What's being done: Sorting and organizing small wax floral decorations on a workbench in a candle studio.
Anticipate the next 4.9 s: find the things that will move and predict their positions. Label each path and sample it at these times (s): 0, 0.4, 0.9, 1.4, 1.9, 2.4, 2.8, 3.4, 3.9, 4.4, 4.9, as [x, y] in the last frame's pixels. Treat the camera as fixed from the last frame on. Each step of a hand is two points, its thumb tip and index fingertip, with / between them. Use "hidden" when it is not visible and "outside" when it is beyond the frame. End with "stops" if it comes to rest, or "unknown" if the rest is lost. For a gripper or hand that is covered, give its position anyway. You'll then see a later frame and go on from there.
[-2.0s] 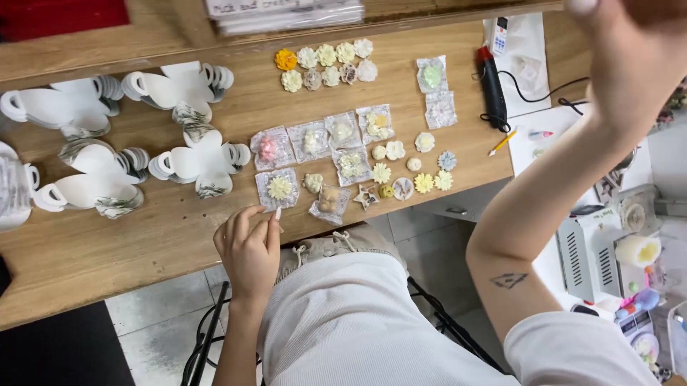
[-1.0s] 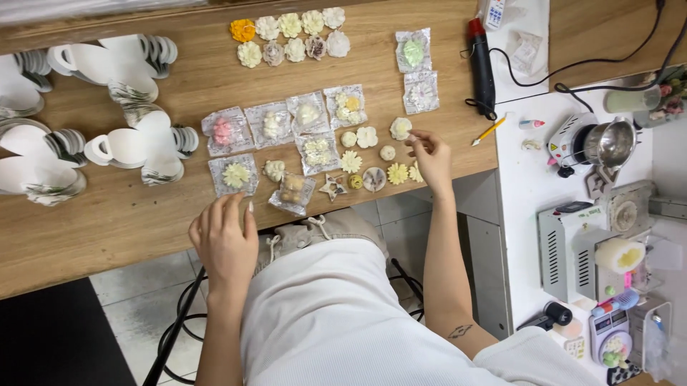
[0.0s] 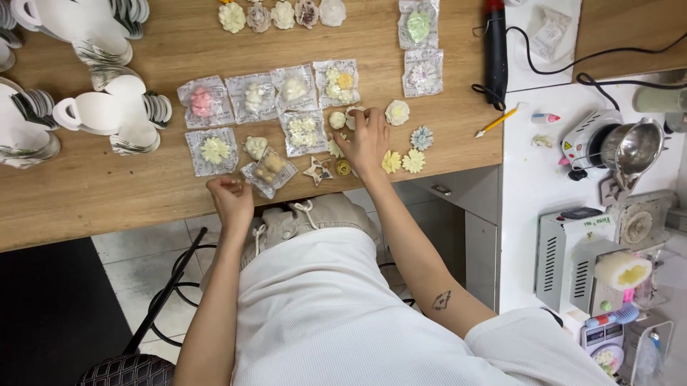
small round cream wax flower: [337, 120] [337, 120] [329, 117] [240, 58] [241, 54] [240, 51] [233, 48] [233, 48] [233, 48] [233, 48] [246, 49]
left hand: [247, 183]/[228, 182] [238, 188]/[222, 186] [236, 188]/[220, 184] [222, 208]/[207, 203] [220, 212]/[205, 207] [221, 213]/[208, 207] [218, 203]/[205, 196] [233, 183]/[222, 173] [225, 189]/[215, 180] [223, 194]/[212, 187] [193, 211]/[181, 204]
right hand: [336, 139]/[350, 115] [334, 132]/[346, 105] [324, 128]/[334, 110] [232, 70]/[250, 52] [236, 65]/[253, 45] [237, 63]/[257, 46] [265, 82]/[287, 67] [362, 148]/[385, 139] [368, 144]/[388, 138] [251, 80]/[272, 71] [240, 61]/[259, 40]

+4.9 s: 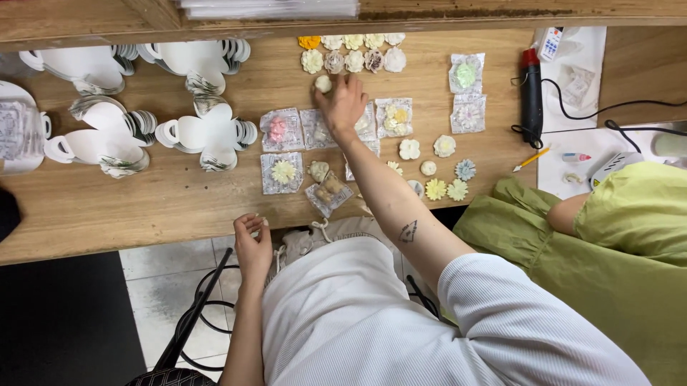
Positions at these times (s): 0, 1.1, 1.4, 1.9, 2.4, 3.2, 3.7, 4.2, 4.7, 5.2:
small round cream wax flower: [323, 84] [353, 97] [353, 97] [353, 97] [353, 97] [354, 100] [341, 96] [330, 91] stops
white wax flower with yellow center: [444, 146] [441, 146] [437, 144] [408, 109] [309, 94] stops
left hand: [264, 222]/[252, 215] [282, 210]/[272, 201] [282, 212]/[272, 204] [283, 214]/[272, 206] [274, 223]/[263, 215] [275, 223]/[263, 215] [277, 223]/[265, 214] [277, 224]/[265, 215] [280, 223]/[268, 214] [281, 219]/[270, 210]
right hand: [318, 93]/[336, 77] [430, 148]/[457, 141] [428, 147]/[450, 143] [402, 116]/[428, 98] [308, 103]/[328, 73] [358, 99]/[360, 78] [341, 107]/[353, 90] [328, 102]/[342, 86] [329, 103]/[340, 88] [405, 114]/[413, 97]

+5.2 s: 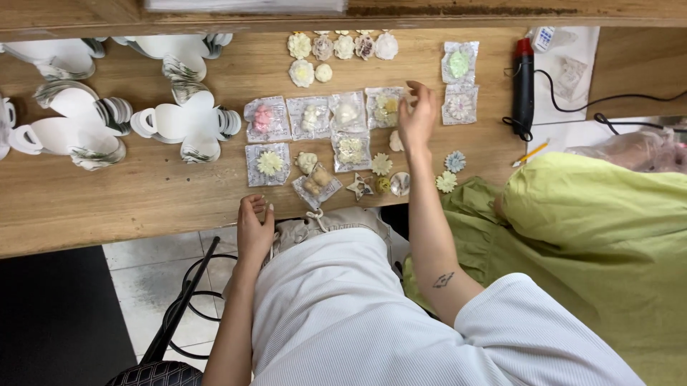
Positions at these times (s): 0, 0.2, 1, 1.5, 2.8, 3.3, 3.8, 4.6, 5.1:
small round cream wax flower: [416, 161] [416, 161] [421, 105] [343, 78] [340, 72] stops
white broad-petaled wax flower: [396, 140] [396, 140] [396, 140] [396, 140] [396, 140] [397, 138] [404, 133] [405, 54] [362, 63]
left hand: [271, 208]/[260, 198] [274, 206]/[264, 195] [274, 206]/[264, 195] [278, 209]/[267, 199] [282, 206]/[273, 196] [287, 202]/[279, 189] [284, 207]/[275, 196] [284, 216]/[275, 206] [278, 221]/[268, 211]
right hand: [399, 100]/[408, 83] [424, 154]/[432, 133] [412, 117]/[428, 108] [340, 85]/[350, 72] [378, 92]/[382, 79] [383, 150]/[410, 126] [392, 140]/[413, 122] [399, 66]/[417, 44] [358, 77]/[365, 47]

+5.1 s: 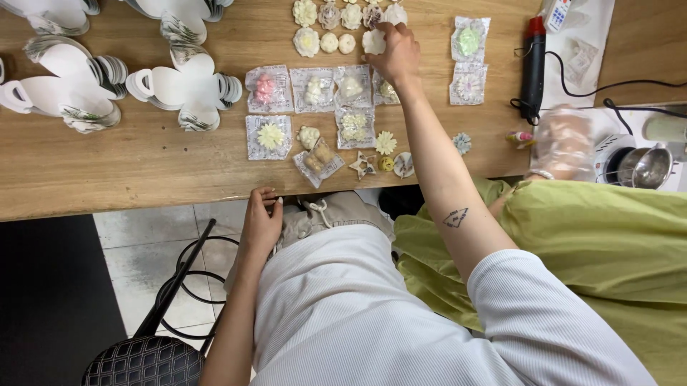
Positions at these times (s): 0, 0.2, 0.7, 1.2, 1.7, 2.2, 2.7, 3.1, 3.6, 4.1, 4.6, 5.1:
white broad-petaled wax flower: [374, 42] [371, 39] [370, 46] [377, 57] stops
pale blue wax flower: [462, 143] [462, 143] [462, 143] [462, 143] [462, 143] [467, 155] [460, 137] [444, 128] [409, 64] [406, 62] [407, 65] [415, 64]
left hand: [279, 201]/[269, 191] [276, 201]/[266, 191] [276, 200]/[265, 189] [277, 194]/[266, 184] [282, 189]/[272, 176] [284, 189]/[277, 176] [295, 195]/[285, 182] [295, 196]/[285, 185] stops
right hand: [368, 57]/[378, 24] [364, 54]/[377, 24] [361, 60]/[382, 33] [369, 68]/[398, 40] [371, 106]/[401, 84] [476, 144]/[500, 146] [444, 139]/[471, 140] [434, 128]/[454, 116] [406, 66]/[420, 51] [400, 71]/[417, 51] [393, 81]/[420, 50] [397, 77]/[419, 61]

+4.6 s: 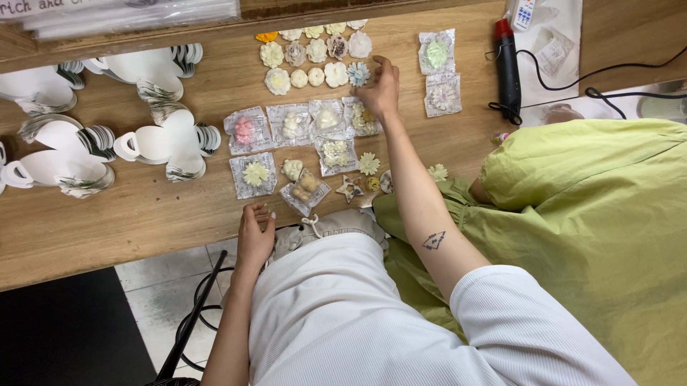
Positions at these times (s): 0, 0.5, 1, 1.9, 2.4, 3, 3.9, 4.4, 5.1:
right hand: [356, 91]/[375, 58] [359, 86]/[377, 68] [335, 93]/[360, 60] [336, 88]/[358, 63] [339, 90]/[357, 62] [343, 89]/[356, 61] [349, 92]/[352, 63] [351, 90]/[363, 56] [322, 88]/[324, 67]

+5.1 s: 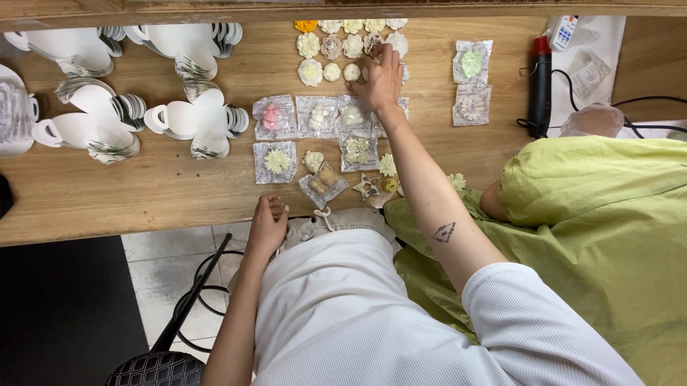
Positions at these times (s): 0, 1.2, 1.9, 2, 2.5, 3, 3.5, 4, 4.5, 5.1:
white broad-petaled wax flower: [367, 73] hidden hidden hidden [382, 71] stops
packet with yellow and white wax flowers: [400, 112] [400, 112] [400, 112] [400, 112] [400, 112] [400, 112] [397, 114] [444, 108] [442, 103] [442, 103]
packet with smooth white wax flower: [353, 116] [353, 116] [353, 116] [353, 116] [353, 116] [353, 116] [353, 116] [353, 116] [373, 101] [389, 105]
packet with white wax cluster: [317, 117] [317, 117] [317, 117] [317, 117] [317, 117] [317, 117] [326, 114] [320, 126] [299, 133] [289, 138]
packet with pink wax flower: [274, 117] [274, 117] [274, 117] [274, 117] [274, 117] [274, 117] [282, 118] [277, 128] [262, 134] [251, 139]
packet with cream wax daisy: [275, 162] [275, 162] [275, 162] [275, 162] [275, 162] [275, 162] [276, 160] [275, 167] [267, 170] [265, 177]
packet with tan wax piece: [323, 183] [323, 183] [323, 183] [323, 183] [323, 183] [323, 183] [323, 183] [332, 191] [324, 194] [319, 197]
lumpy cream wax ornament: [312, 161] [312, 161] [312, 161] [312, 161] [312, 161] [312, 161] [312, 161] [329, 158] [322, 160] hidden
left hand: [286, 208]/[276, 197] [286, 206]/[276, 197] [286, 207]/[276, 197] [286, 207]/[276, 197] [288, 205]/[280, 197] [296, 193]/[289, 180] [344, 170]/[343, 125] [334, 181]/[330, 139] [323, 187]/[312, 145] [319, 212]/[334, 173]
right hand: [353, 85]/[359, 63] [336, 85]/[338, 60] [336, 89]/[337, 63] [336, 91]/[338, 63] [377, 132]/[379, 137] [411, 141]/[428, 129] [391, 121]/[405, 124] [441, 119]/[461, 124] [374, 107]/[395, 114] [384, 106]/[409, 107]

